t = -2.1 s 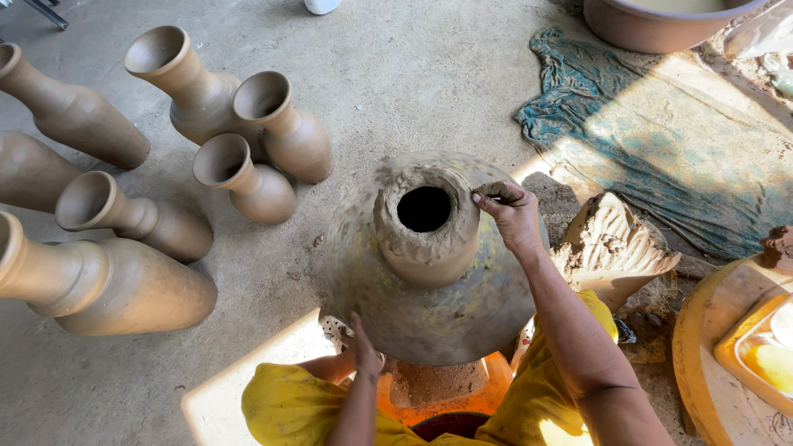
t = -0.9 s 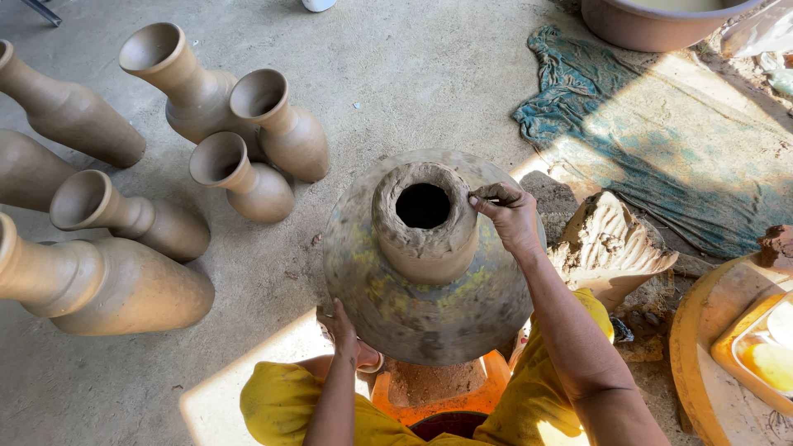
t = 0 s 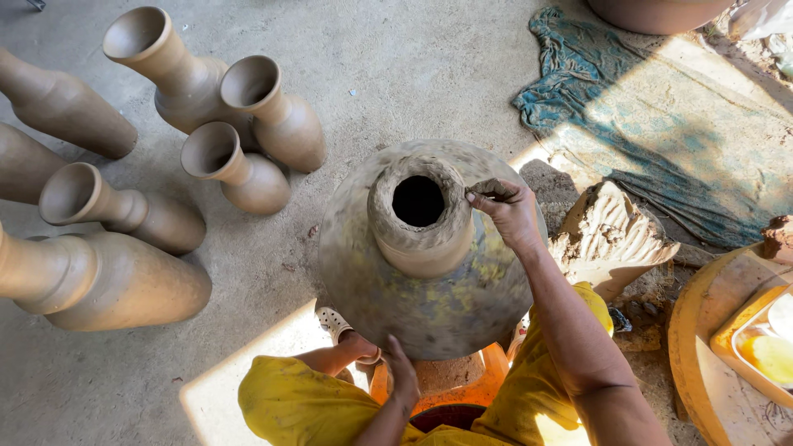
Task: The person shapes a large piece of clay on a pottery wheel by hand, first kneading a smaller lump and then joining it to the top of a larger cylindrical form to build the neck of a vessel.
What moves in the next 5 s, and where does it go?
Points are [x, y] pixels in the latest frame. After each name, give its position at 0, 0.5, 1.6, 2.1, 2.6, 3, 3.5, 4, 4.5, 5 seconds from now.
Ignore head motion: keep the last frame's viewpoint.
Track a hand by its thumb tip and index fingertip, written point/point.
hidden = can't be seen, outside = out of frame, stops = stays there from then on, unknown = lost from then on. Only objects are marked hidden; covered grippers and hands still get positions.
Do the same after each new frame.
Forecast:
round pottery wheel: [426, 253] [426, 242] [426, 242] [426, 242] [426, 242] [415, 249] [412, 244] [412, 244] [407, 242] [415, 242]
tall hollow clay cylinder: [421, 217] [422, 216] [398, 210] stops
left hand: [390, 333]/[379, 340] [460, 371]/[456, 368] [445, 383]/[440, 373] [445, 388]/[440, 376] [427, 397]/[424, 387] [312, 280]/[299, 274] [298, 304]/[291, 297] [288, 296]/[280, 286] [320, 286]/[313, 288] [323, 333]/[317, 330]
right hand: [470, 198]/[471, 191] [473, 201]/[475, 192] [691, 278]/[725, 250] outside [610, 435]/[614, 439] [670, 299]/[659, 287] [670, 279]/[667, 276] outside/[600, 443] [664, 329]/[648, 316] [625, 286]/[623, 283]

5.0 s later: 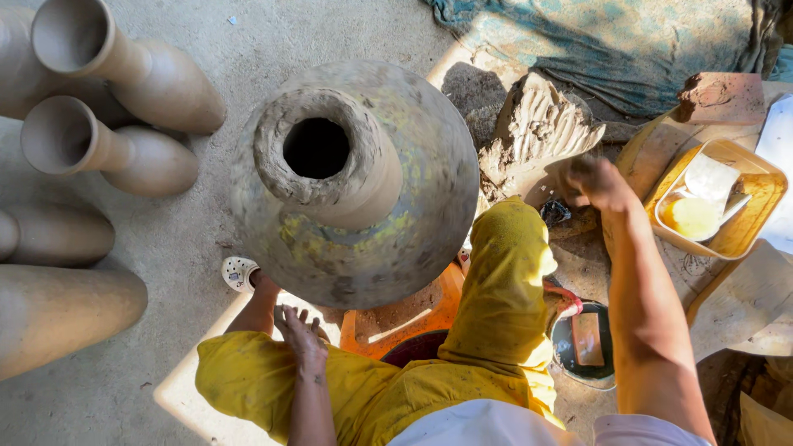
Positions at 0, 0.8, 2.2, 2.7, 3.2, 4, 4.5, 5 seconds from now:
round pottery wheel: [356, 187] [353, 195] [342, 204] [342, 204] stops
tall hollow clay cylinder: [328, 159] [328, 159] [339, 172] stops
left hand: [287, 307]/[283, 305] [269, 282]/[284, 279] [441, 315]/[439, 307] [343, 270]/[339, 273] [304, 270]/[290, 280] [263, 251]/[253, 266] [437, 303]/[430, 295] [437, 305]/[431, 296]
right hand: [569, 178]/[566, 175] [651, 256]/[657, 235] [345, 126]/[324, 68] [341, 118]/[329, 67] [344, 120]/[330, 67] [340, 111]/[328, 67] [338, 110]/[325, 60] [337, 112]/[312, 56]

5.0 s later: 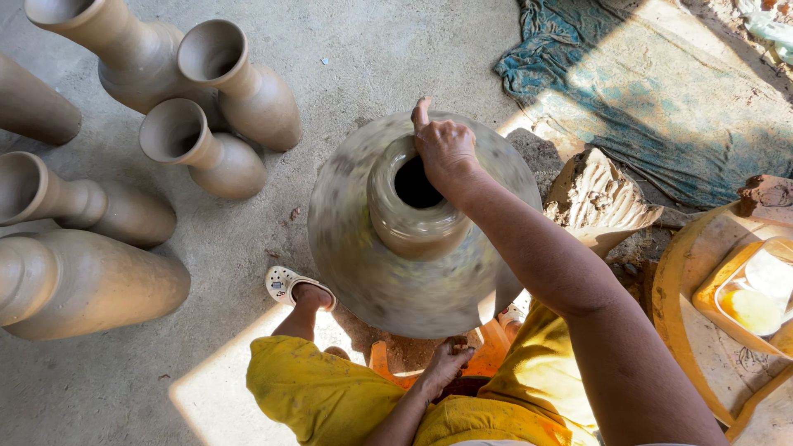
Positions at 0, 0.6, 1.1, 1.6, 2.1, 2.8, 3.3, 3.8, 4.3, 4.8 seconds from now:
round pottery wheel: [423, 227] [421, 226] [424, 223] [422, 224] [421, 224] [422, 223] [421, 224] [418, 221] [431, 198] [431, 198]
tall hollow clay cylinder: [419, 198] [416, 196] [418, 193] [417, 195] [416, 193] [416, 191] [417, 194] [416, 188] [427, 170] [427, 170]
left hand: [473, 349]/[465, 340] [324, 232]/[296, 229] [348, 270]/[311, 286] [365, 289]/[331, 301] [366, 294]/[340, 307] [325, 272]/[301, 281] [329, 273]/[306, 286] [378, 311]/[350, 313] [334, 299]/[303, 288] [358, 289]/[340, 275]
right hand: [435, 146]/[429, 96] [435, 144]/[429, 97] [433, 146]/[430, 99] [433, 144]/[431, 98] [434, 146]/[432, 101] [435, 148]/[434, 108] [436, 149]/[436, 111] [439, 150]/[445, 111] [590, 196]/[606, 182] [595, 383]/[601, 388]

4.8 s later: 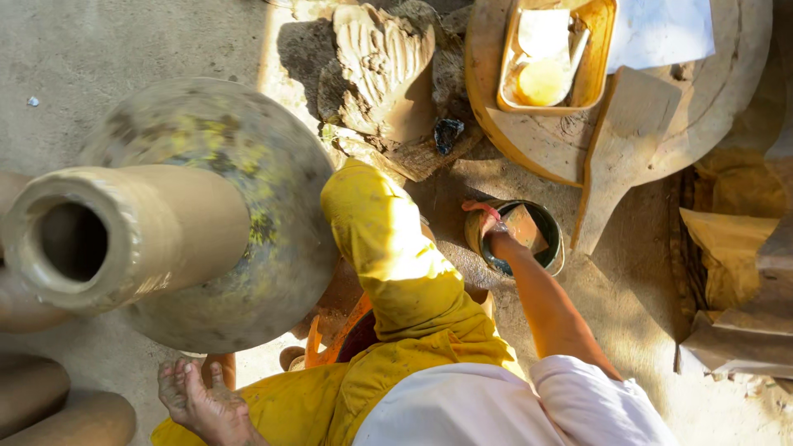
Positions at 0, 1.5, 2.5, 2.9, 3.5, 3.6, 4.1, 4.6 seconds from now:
red smoothing strip: [484, 216] [534, 214] [493, 242] [492, 241] [501, 228] [499, 240] [590, 255] [584, 237]
left hand: [192, 364]/[168, 365] [198, 350]/[179, 344] [195, 361]/[178, 348] [191, 366]/[173, 354] [190, 355]/[166, 339] [218, 334]/[194, 314] [566, 270]/[578, 251] [594, 267]/[605, 261]
right hand: [486, 236]/[498, 232] [512, 216]/[515, 212] [479, 249]/[481, 250] [475, 239]/[477, 236] [489, 222]/[485, 229] [497, 226]/[495, 232] [558, 264]/[602, 252] [518, 258]/[515, 251]

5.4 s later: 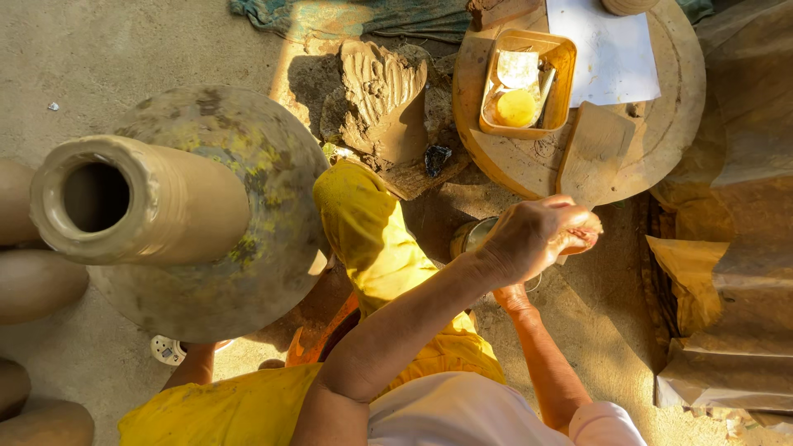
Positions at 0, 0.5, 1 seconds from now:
red smoothing strip: [579, 233] [530, 191] [482, 111]
left hand: [580, 245]/[587, 231] [573, 152]/[586, 140] [181, 239]/[136, 228]
right hand: [482, 261]/[489, 243] [506, 248]/[508, 242] [497, 68]/[507, 51]

